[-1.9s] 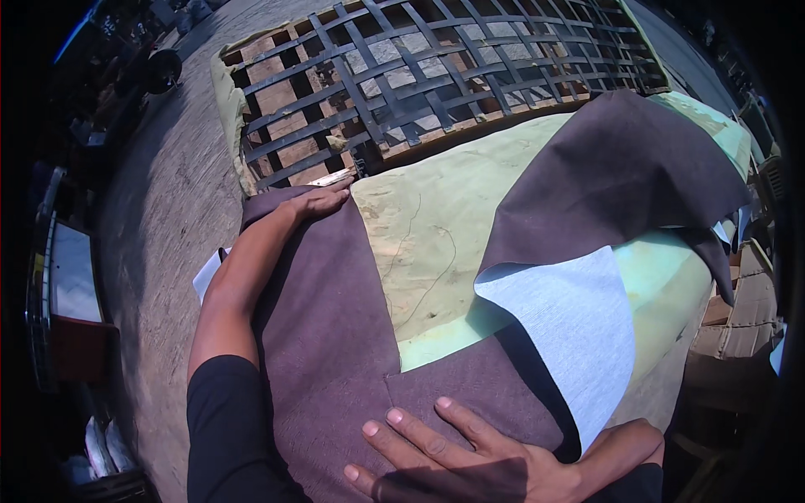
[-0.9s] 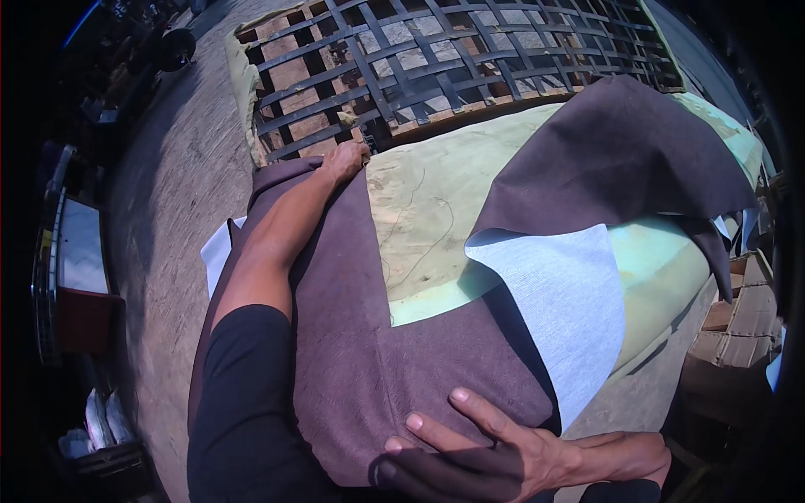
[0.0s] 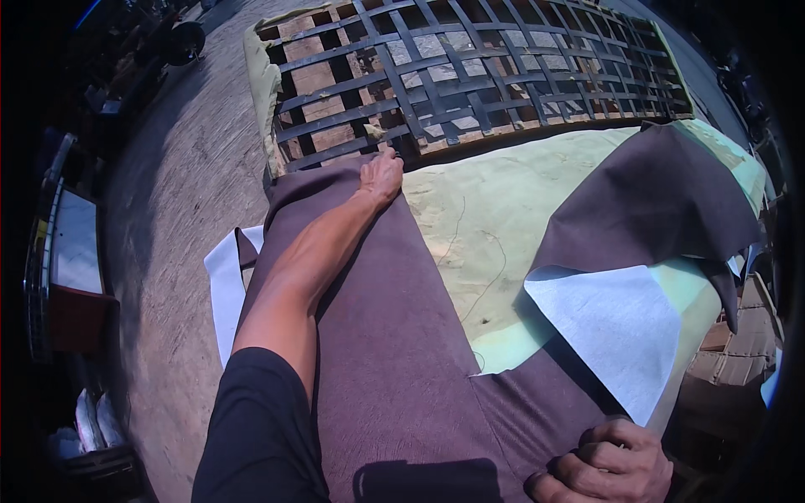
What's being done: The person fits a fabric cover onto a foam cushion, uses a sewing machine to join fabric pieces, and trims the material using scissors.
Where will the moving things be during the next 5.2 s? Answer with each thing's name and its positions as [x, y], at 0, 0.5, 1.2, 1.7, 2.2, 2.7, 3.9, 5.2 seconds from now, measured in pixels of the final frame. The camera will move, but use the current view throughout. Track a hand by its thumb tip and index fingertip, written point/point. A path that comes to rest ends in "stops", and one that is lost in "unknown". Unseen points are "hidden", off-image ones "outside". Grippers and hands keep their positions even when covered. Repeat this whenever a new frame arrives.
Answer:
purple fabric cover with pale blue backing: [465, 402] [477, 390] [528, 395] [536, 409] [571, 369] [640, 397] [430, 387] [533, 345]
left hand: [396, 152]/[389, 152] [391, 172]/[385, 172] [489, 434]/[466, 342] [484, 442]/[497, 362] [491, 461]/[507, 371] [490, 465]/[486, 364] [352, 468]/[346, 455] [488, 487]/[496, 481]
right hand: outside/[551, 477] [533, 491]/[516, 479] [602, 305]/[613, 229] [647, 348]/[636, 229] [698, 246]/[690, 237] outside/[476, 457] [502, 448]/[478, 407] [520, 434]/[520, 424]

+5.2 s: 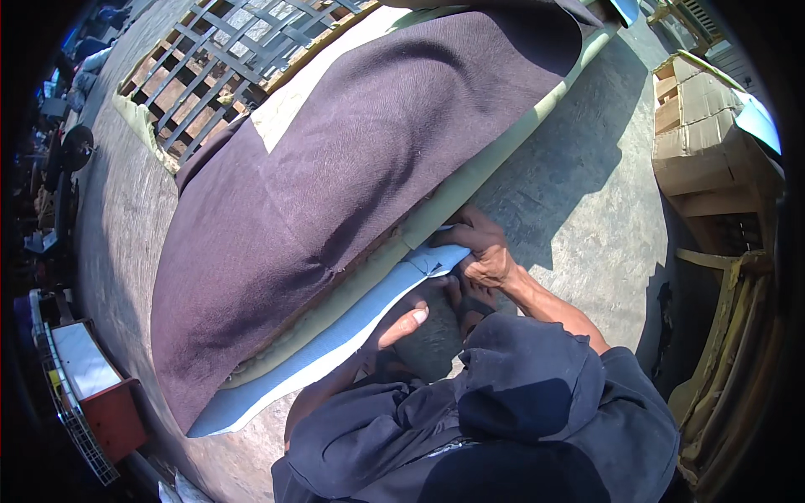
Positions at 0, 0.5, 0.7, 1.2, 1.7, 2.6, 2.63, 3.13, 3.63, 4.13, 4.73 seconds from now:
purple fabric cover with pale blue backing: [377, 151] [387, 143] [397, 133] [402, 129] [411, 113] [431, 12] [438, 5] [476, 8] outside [545, 3] outside
left hand: [430, 317]/[440, 309] [517, 372]/[522, 359] [542, 379]/[548, 363] [541, 376]/[546, 355] [514, 270]/[515, 246] [585, 164]/[575, 159] [585, 154]/[577, 152] [523, 131]/[527, 139] [540, 177]/[542, 183] [583, 149]/[578, 168] [337, 122]/[302, 167]
right hand: [447, 254]/[435, 240] [486, 231]/[466, 210] [501, 211]/[490, 197] [516, 182]/[506, 179] [522, 182]/[511, 160] [593, 153]/[572, 135] [597, 144]/[574, 129] outside unknown

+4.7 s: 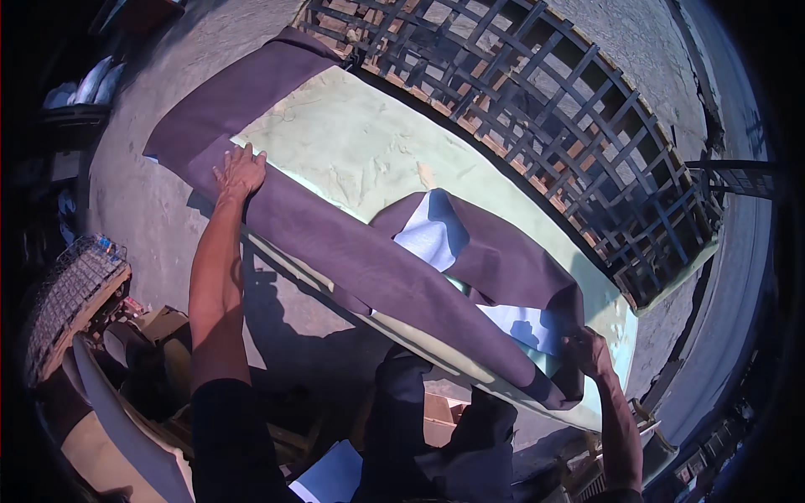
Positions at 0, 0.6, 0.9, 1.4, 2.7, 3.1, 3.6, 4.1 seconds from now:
purple fabric cover with pale blue backing: [384, 270] [449, 313] [522, 338] [495, 325] [519, 364] [583, 365] [634, 367] [561, 378]
left hand: [265, 154]/[250, 142] [434, 259]/[422, 234] [520, 329]/[517, 306] [578, 362]/[574, 356] [574, 408]/[567, 400] [621, 423]/[617, 418] [661, 436]/[661, 428] [606, 432]/[601, 434]
right hand: [565, 344]/[571, 333] [649, 319]/[644, 327] [657, 373]/[648, 385] [608, 382]/[628, 365] [600, 412]/[602, 389] [637, 407]/[640, 392] [685, 396]/[691, 372] [654, 346]/[653, 335]

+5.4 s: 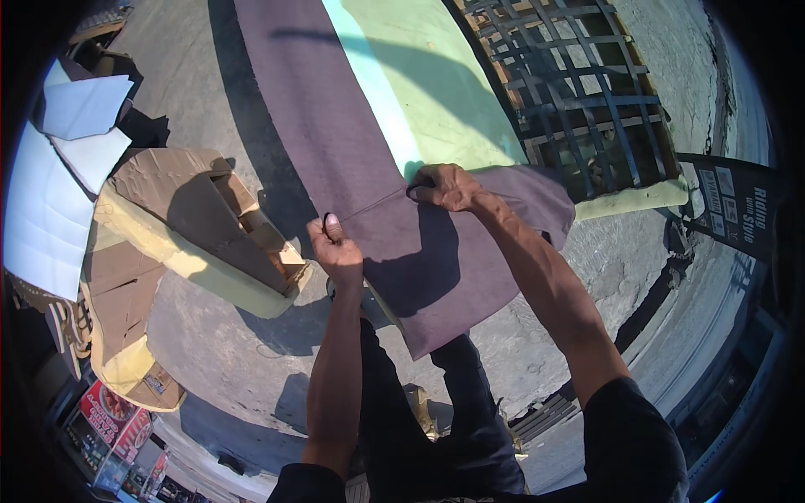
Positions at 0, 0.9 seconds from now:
purple fabric cover with pale blue backing: [352, 163] [361, 197]
right hand: [415, 194]/[418, 183] [512, 137]/[511, 128]

